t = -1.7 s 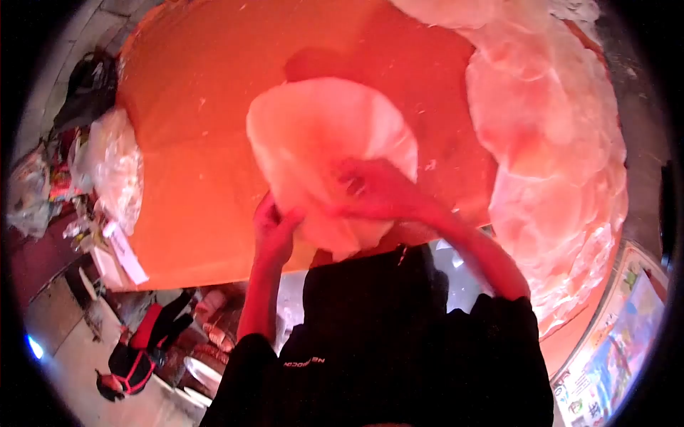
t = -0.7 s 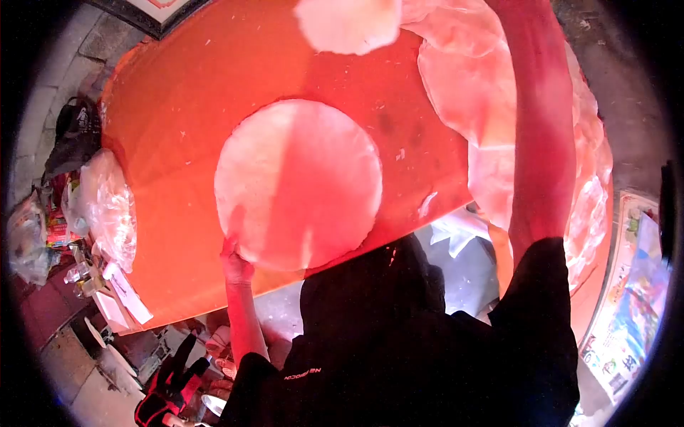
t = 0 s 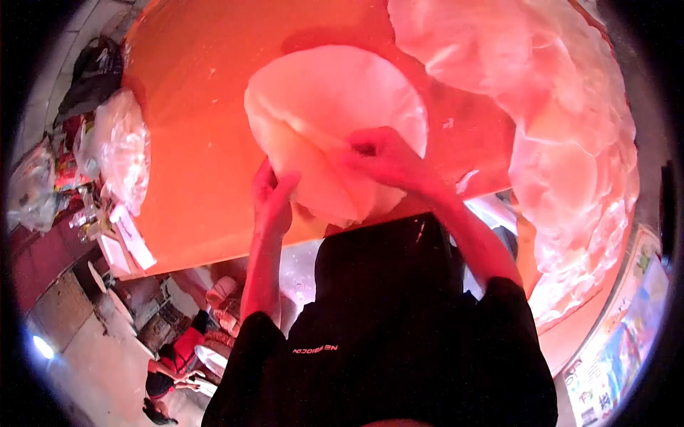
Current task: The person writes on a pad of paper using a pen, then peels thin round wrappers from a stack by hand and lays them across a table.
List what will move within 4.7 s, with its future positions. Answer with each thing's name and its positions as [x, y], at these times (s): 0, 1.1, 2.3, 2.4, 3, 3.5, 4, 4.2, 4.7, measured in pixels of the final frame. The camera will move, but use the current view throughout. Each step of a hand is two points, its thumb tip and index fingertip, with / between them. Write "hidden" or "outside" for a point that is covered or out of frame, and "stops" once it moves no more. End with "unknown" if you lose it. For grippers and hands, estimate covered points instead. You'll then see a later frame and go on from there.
thin round wrapper: [336, 128] [517, 116] hidden hidden hidden hidden hidden hidden hidden
thin round wrapper: hidden [341, 131] [486, 126] [493, 132] [493, 132] [493, 132] hidden hidden hidden
thin round wrapper: hidden hidden [313, 144] [325, 143] [414, 45] [448, 70] [445, 80] [436, 76] [426, 76]
thin round wrapper: hidden hidden hidden hidden [283, 154] [279, 143] [276, 143] [274, 143] [266, 141]
left hand: [296, 171]/[292, 149] [261, 177]/[268, 158] [246, 190]/[246, 170] [278, 179]/[275, 163] [219, 199]/[214, 180] [222, 197]/[221, 180] [220, 200]/[220, 181] [218, 198]/[220, 181] [221, 189]/[230, 170]
right hand: [334, 156]/[331, 151] [340, 177]/[345, 167] [520, 144]/[544, 140] [425, 155]/[437, 131] [500, 55]/[497, 56] [468, 87]/[482, 62] [409, 150]/[410, 112] [412, 123]/[413, 103] [278, 188]/[280, 153]

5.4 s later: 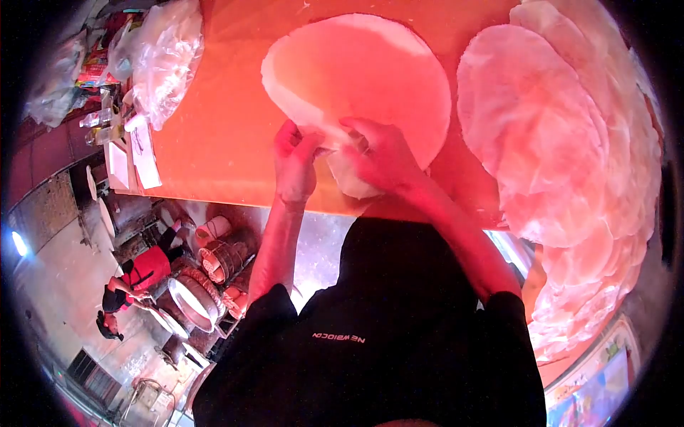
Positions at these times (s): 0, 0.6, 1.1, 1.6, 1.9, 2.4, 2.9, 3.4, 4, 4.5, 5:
thin round wrapper: [358, 98] [386, 62] [530, 22] [532, 19] [532, 19] [532, 19] hidden hidden hidden hidden hidden
thin round wrapper: hidden [328, 136] [347, 92] [387, 62] [394, 31] outside [595, 49] hidden hidden hidden hidden
thin round wrapper: hidden hidden hidden hidden [317, 107] [301, 71] [580, 115] [564, 194] [565, 260] hidden hidden
left hand: [314, 130]/[315, 116] [265, 144]/[270, 137] [275, 134]/[277, 121] [327, 109]/[329, 105] [277, 128]/[279, 119] [205, 123]/[210, 107] [556, 106]/[562, 105] [506, 206]/[509, 201] [521, 276]/[527, 268] [500, 356]/[506, 361] [517, 359]/[516, 358]
right hand: [339, 148]/[346, 121] [428, 64]/[423, 62] [520, 34]/[538, 24] [346, 106]/[353, 103] [390, 44]/[391, 44] [576, 5]/[590, 12] [475, 235]/[482, 224] [481, 301]/[489, 294] [453, 361]/[455, 357] [440, 367]/[438, 365] [464, 377]/[463, 378]

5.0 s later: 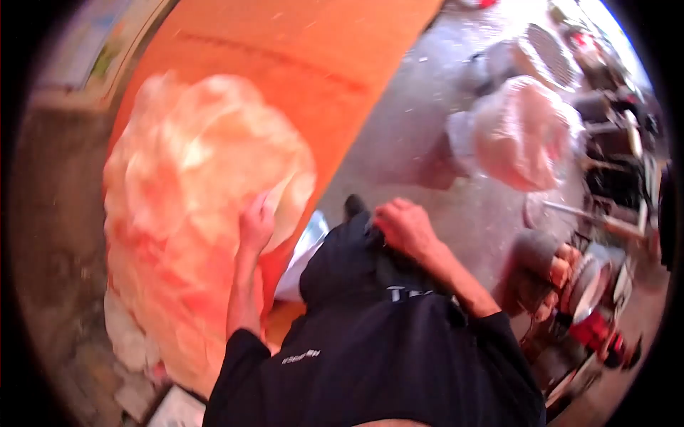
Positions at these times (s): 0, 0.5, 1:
thin round wrapper: [251, 176] [236, 183] [187, 180]
left hand: [269, 205]/[270, 195] [179, 202]/[184, 199] [138, 189]/[143, 185]
right hand: [374, 226]/[376, 215] [298, 214]/[289, 188] [301, 188]/[290, 160]

